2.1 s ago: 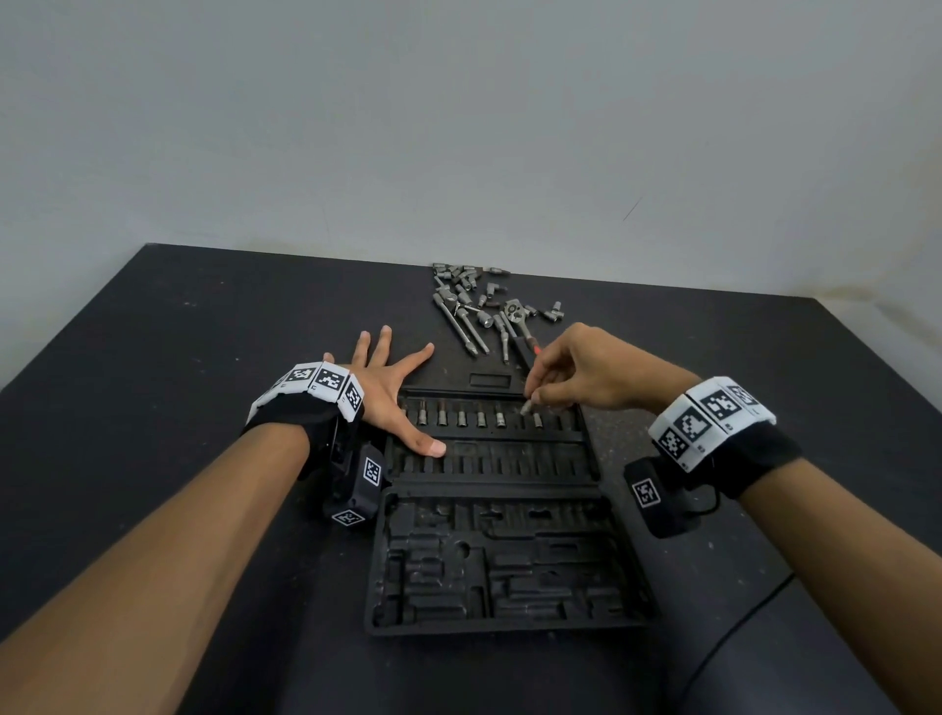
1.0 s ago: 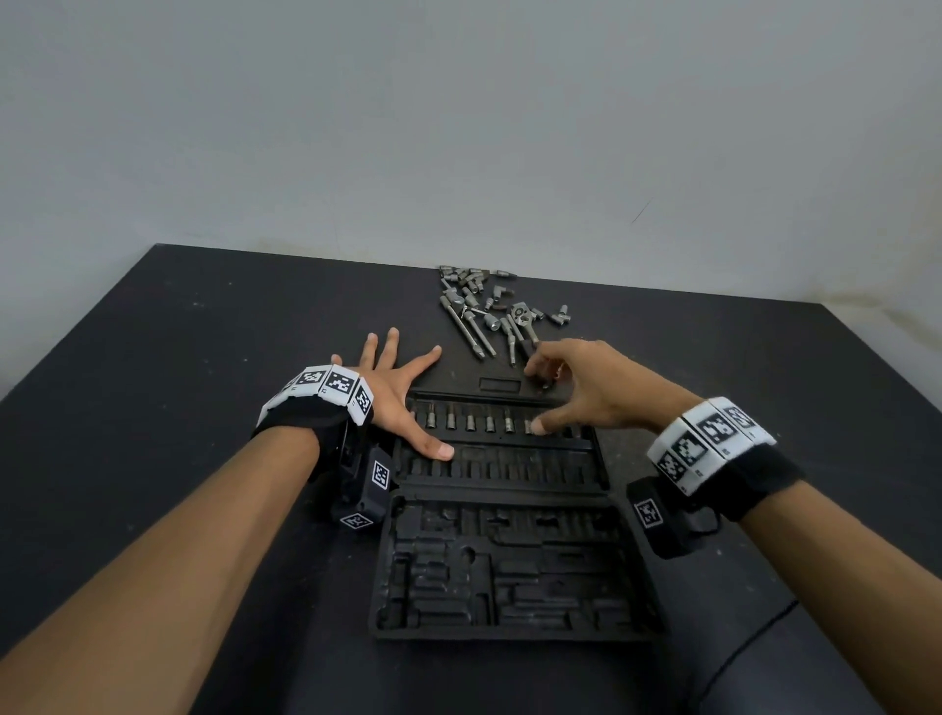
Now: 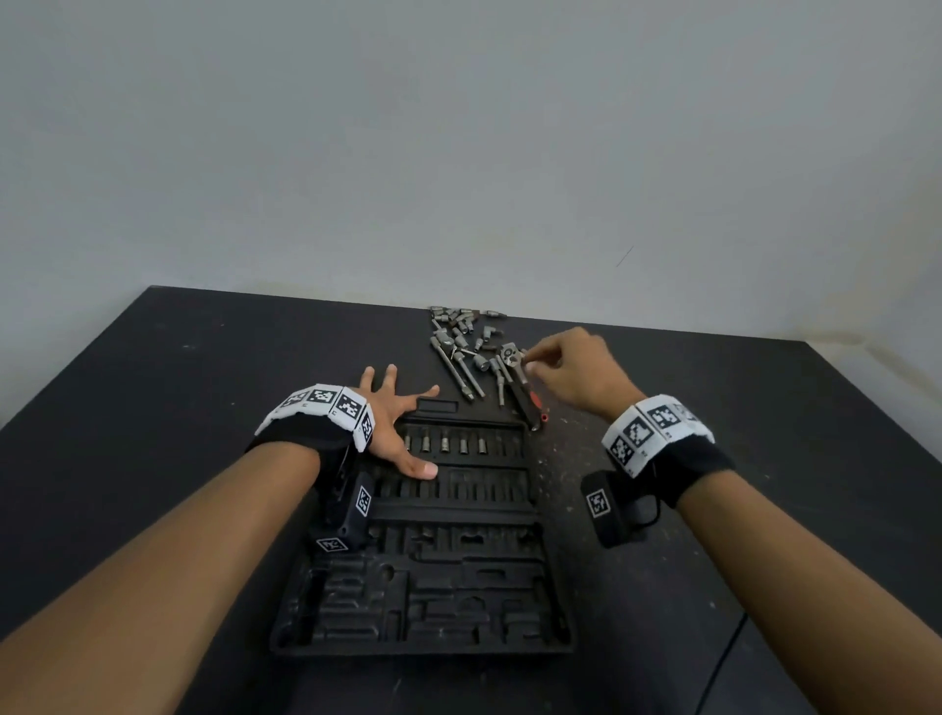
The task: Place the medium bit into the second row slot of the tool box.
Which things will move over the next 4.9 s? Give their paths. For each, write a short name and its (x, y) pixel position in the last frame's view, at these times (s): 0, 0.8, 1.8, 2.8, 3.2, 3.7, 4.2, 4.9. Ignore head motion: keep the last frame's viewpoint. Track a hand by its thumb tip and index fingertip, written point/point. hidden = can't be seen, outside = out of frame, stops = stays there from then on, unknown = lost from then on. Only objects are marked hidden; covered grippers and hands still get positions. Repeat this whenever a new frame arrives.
silver socket bit: hidden (538, 357) (503, 433) stops
silver socket bit: hidden hidden (549, 358) (549, 358) (549, 358) (545, 362) (524, 429) (520, 435)
right hand: (531, 365)/(524, 360) (542, 361)/(542, 360) (501, 433)/(505, 430) (518, 418)/(499, 418) (558, 350)/(556, 342) (554, 362)/(552, 360) (525, 428)/(524, 418) (519, 428)/(524, 427)

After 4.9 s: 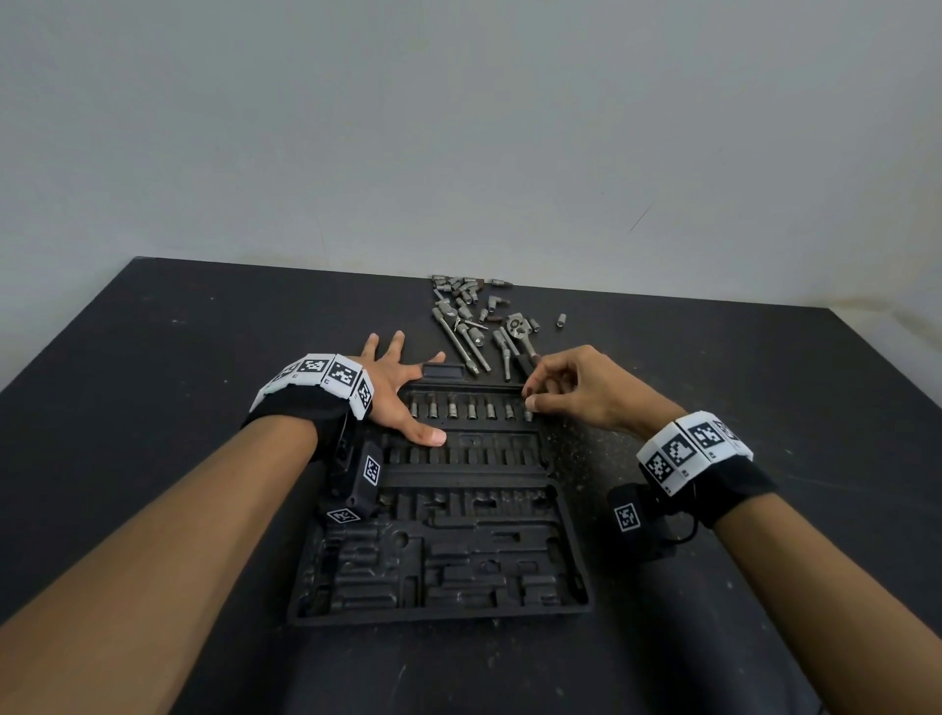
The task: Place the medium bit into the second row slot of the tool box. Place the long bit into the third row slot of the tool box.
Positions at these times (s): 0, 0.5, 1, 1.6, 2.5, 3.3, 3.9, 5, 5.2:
silver socket bit: hidden hidden hidden hidden hidden hidden (517, 263) (412, 409) (374, 437)
left hand: (438, 444)/(443, 355) (437, 442)/(442, 353) (426, 405)/(427, 335) (431, 406)/(428, 330) (431, 407)/(430, 330) (432, 406)/(429, 327) (434, 406)/(430, 329) (352, 505)/(358, 382) (352, 503)/(355, 379)
right hand: (526, 402)/(531, 401) (536, 354)/(537, 359) (547, 311)/(537, 307) (535, 322)/(531, 319) (518, 294)/(519, 287) (494, 290)/(507, 294) (515, 248)/(510, 251) (409, 408)/(420, 418) (383, 427)/(375, 437)

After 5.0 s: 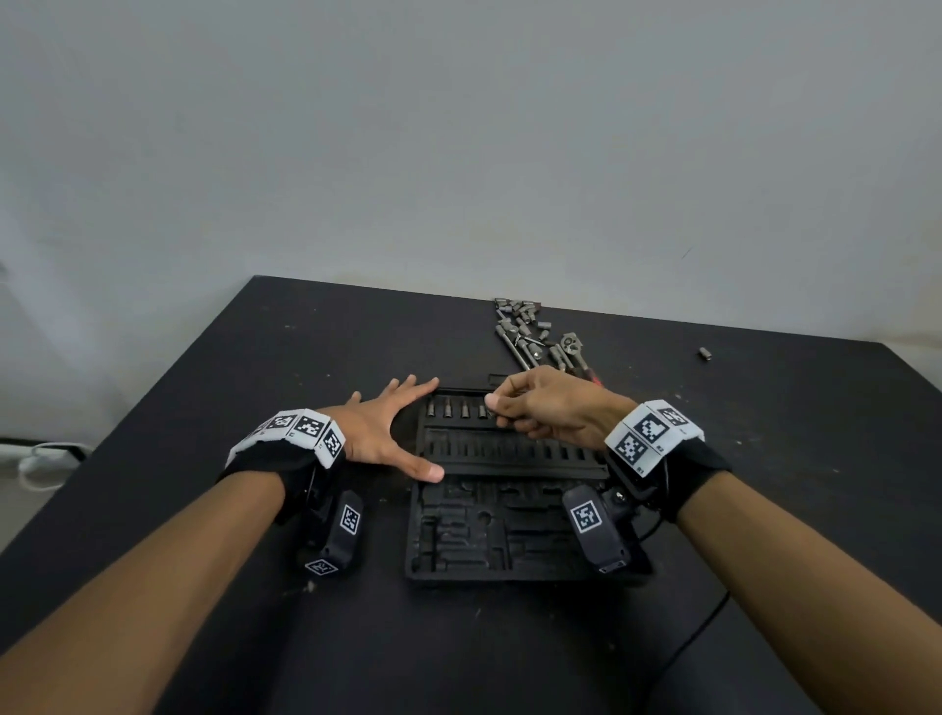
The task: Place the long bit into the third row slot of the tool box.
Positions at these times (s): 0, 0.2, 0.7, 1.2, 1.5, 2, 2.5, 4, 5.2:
silver socket bit: (490, 401) (456, 424) (430, 445) stops
silver socket bit: hidden hidden hidden hidden (488, 400) (467, 404) (464, 413) (450, 433) (454, 443)
left hand: (439, 476)/(439, 380) (438, 475)/(437, 378) (424, 485)/(435, 372) (429, 483)/(419, 378) (438, 471)/(427, 384) stops
right hand: (486, 402)/(495, 410) (462, 416)/(454, 426) (428, 442)/(431, 434) (471, 408)/(450, 403) (485, 408)/(478, 398) (467, 412)/(467, 425) (464, 420)/(469, 419) (443, 431)/(460, 428) (468, 444)/(462, 418)

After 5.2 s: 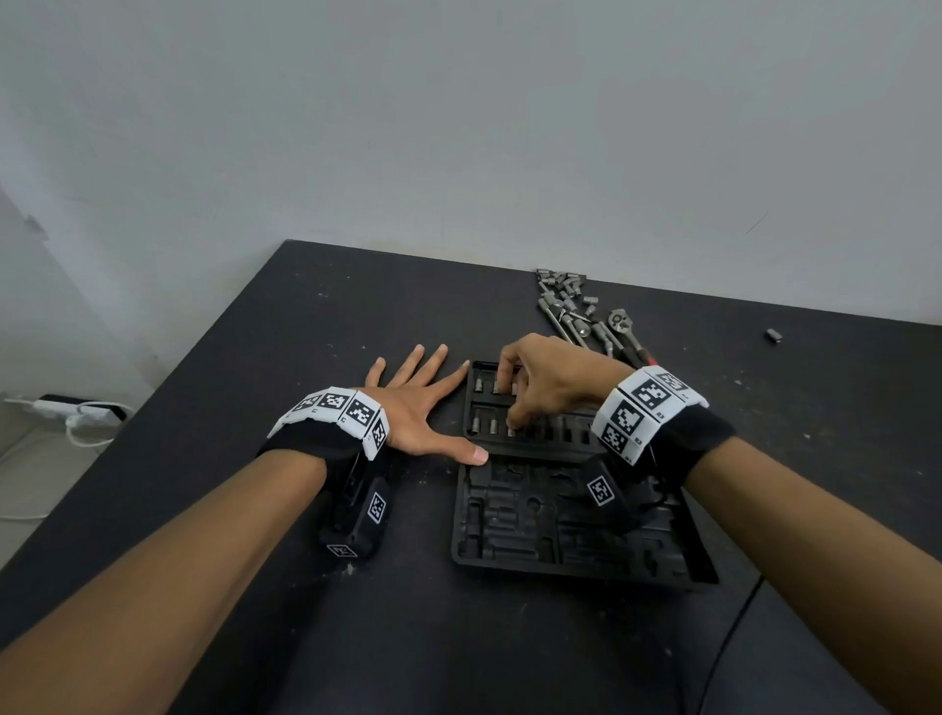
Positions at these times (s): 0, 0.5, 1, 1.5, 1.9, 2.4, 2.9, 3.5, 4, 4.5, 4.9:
left hand: (482, 456)/(466, 362) (485, 438)/(471, 361) (463, 335)/(466, 313) (473, 333)/(481, 303) (486, 340)/(488, 298) stops
right hand: (510, 426)/(504, 398) (564, 369)/(519, 368) (650, 278)/(626, 277) (595, 280)/(572, 263) (596, 280)/(577, 279) (579, 297)/(583, 295) (597, 281)/(599, 292) (567, 291)/(580, 289) (602, 234)/(599, 239) (563, 288)/(573, 277) (568, 259)/(579, 274)

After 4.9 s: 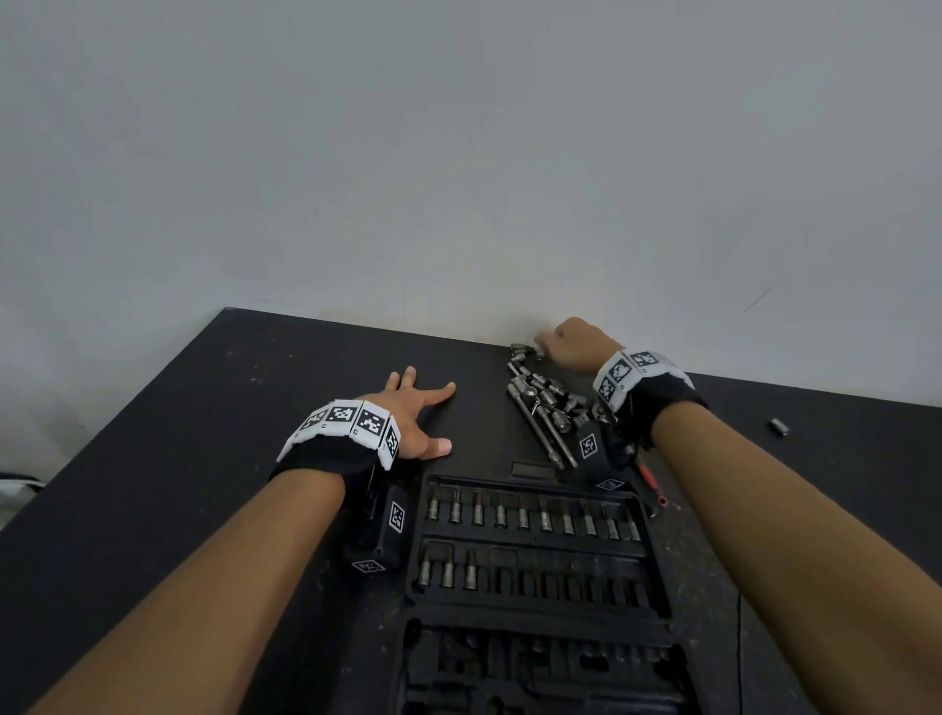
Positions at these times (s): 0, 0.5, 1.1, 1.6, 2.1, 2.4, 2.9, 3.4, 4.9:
silver socket bit: hidden (586, 354) (512, 495) (497, 563) (491, 577) stops
silver socket bit: hidden (592, 366) (555, 450) (524, 521) (506, 530) (516, 525) (515, 545) (511, 574) (515, 577)
silver socket bit: hidden (593, 371) hidden hidden hidden hidden hidden hidden (538, 580)
left hand: (445, 446)/(452, 380) (423, 423)/(421, 411) (448, 508)/(424, 443) (433, 620)/(432, 454) (433, 624)/(432, 456) (435, 626)/(434, 457) (434, 624)/(434, 458) stops
right hand: (543, 336)/(555, 354) (584, 357)/(567, 370) (526, 493)/(525, 519) (505, 545)/(500, 545) (489, 558)/(483, 553) (489, 541)/(492, 536) (523, 541)/(522, 545) (506, 576)/(508, 534) (535, 574)/(533, 530)

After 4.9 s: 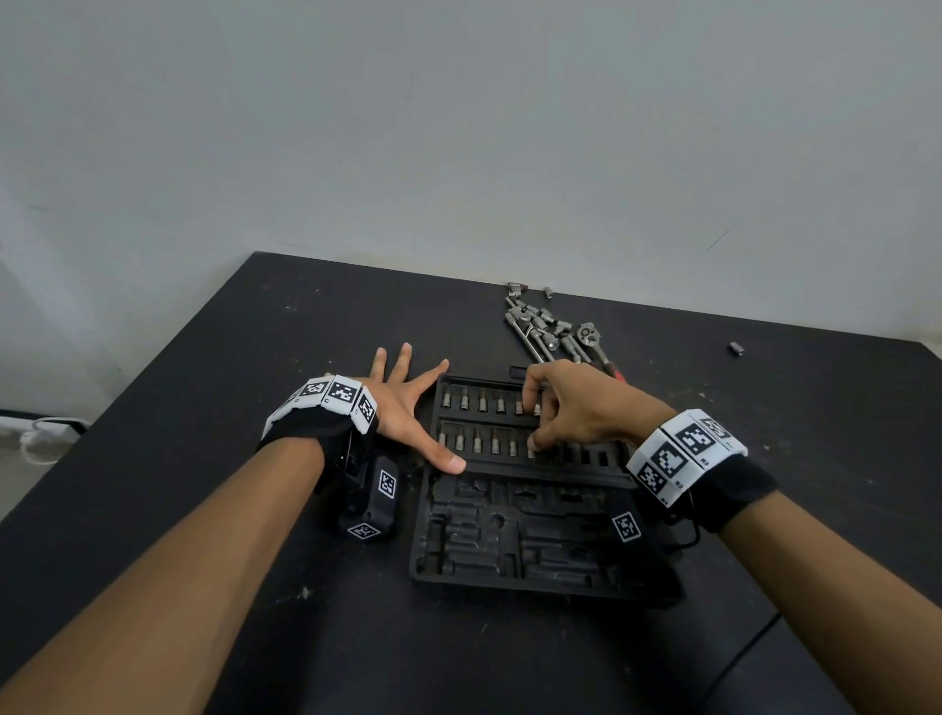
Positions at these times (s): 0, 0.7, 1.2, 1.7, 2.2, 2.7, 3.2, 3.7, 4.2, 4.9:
bunch of silver socket bits: hidden (517, 287) (517, 287) (517, 287) (517, 287) (516, 287) (516, 285) (527, 265) (513, 285) (567, 275)
left hand: (452, 471)/(446, 365) (435, 368)/(419, 344) (466, 316)/(463, 299) (468, 343)/(462, 297) (473, 351)/(470, 290) (473, 352)/(471, 289) (473, 352)/(471, 289) (472, 353)/(470, 290) (472, 351)/(471, 288) (469, 345)/(462, 300)
right hand: (529, 446)/(527, 414) (589, 351)/(588, 354) (584, 300)/(571, 295) (558, 302)/(555, 313) (551, 303)/(553, 306) (531, 275)/(518, 281) (526, 292)/(527, 292) (521, 260)/(528, 276) (517, 286)/(521, 277) (556, 265)/(544, 271)

